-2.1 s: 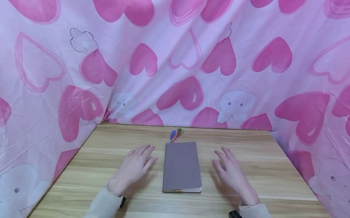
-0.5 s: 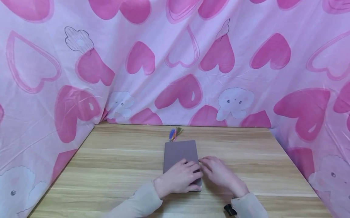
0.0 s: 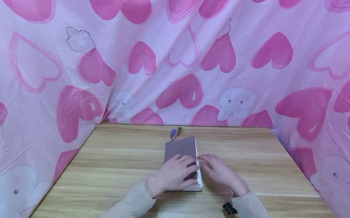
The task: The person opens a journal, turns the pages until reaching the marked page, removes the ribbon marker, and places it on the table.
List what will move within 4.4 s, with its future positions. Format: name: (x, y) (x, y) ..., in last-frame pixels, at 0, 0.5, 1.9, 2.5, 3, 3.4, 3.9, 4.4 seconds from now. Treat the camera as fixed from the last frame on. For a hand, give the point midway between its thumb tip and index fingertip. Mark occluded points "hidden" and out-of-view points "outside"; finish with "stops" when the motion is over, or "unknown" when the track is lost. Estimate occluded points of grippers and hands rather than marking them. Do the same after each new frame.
gray-covered journal: (183, 164) (183, 165) (167, 163) stops
left hand: (199, 177) (183, 167) (152, 143) (152, 144) (153, 145) (155, 143) (155, 143) (160, 158)
right hand: (199, 162) (197, 161) (188, 172) (185, 167) (178, 161) (163, 161) (153, 167) (154, 174)

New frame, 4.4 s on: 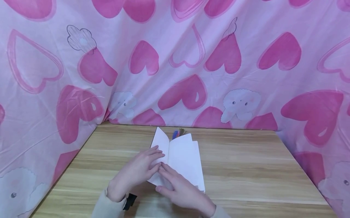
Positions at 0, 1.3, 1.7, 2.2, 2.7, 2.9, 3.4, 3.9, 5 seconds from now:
left hand: (162, 161) (155, 161) (155, 161) (154, 160) (154, 157) (155, 156) (163, 158) (157, 163) (150, 165)
right hand: (156, 179) (182, 179) (185, 177) (182, 163) (169, 164) (161, 171) (157, 178) (160, 186) (187, 182)

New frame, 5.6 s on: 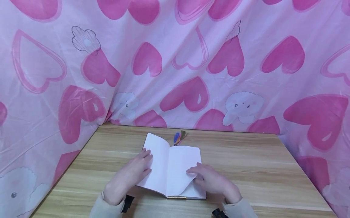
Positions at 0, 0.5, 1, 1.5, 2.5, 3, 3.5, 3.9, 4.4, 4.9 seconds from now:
left hand: (151, 165) (151, 165) (151, 168) (150, 166) (155, 154) (158, 163) (156, 166) (154, 168) stops
right hand: (192, 178) (191, 168) (185, 160) (167, 165) (151, 180) (151, 188) (158, 196) (170, 192) (182, 188) (189, 186)

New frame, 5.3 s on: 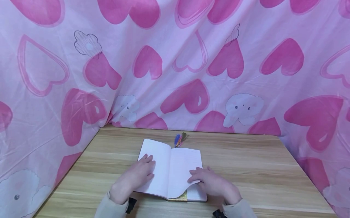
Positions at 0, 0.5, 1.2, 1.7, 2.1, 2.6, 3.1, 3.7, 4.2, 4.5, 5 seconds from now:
yellow bookmark with blue tassel: (182, 197) (182, 197) (182, 197) (182, 197) (182, 197) (182, 197) (182, 197) (178, 173) (175, 172) (176, 171) (188, 162)
left hand: (154, 171) (153, 169) (157, 163) (160, 160) (162, 167) (158, 168) (156, 171) stops
right hand: (195, 185) (190, 169) (172, 167) (158, 183) (155, 190) (160, 188) (177, 163) (188, 158) (178, 164) (179, 164) (192, 157)

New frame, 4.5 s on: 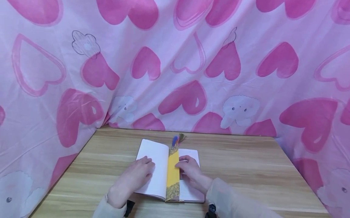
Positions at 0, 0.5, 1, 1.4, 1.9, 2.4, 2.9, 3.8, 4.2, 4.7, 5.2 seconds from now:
yellow bookmark with blue tassel: (173, 172) (185, 163) (203, 156) (210, 170) (214, 174) stops
right hand: (177, 165) (189, 157) (208, 151) (215, 165) (219, 170) (221, 171) (213, 170) (191, 183) (187, 194) (190, 193) (191, 186)

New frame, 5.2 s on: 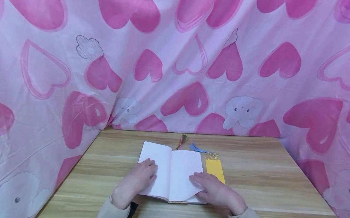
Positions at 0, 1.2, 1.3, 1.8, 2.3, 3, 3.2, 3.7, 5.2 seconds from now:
left hand: (155, 175) (154, 174) (153, 173) (154, 164) (163, 168) (161, 173) (160, 174) (160, 174) (152, 167)
right hand: (194, 187) (180, 159) (175, 160) (164, 173) (158, 183) (178, 195) (183, 194) (191, 187) (162, 173)

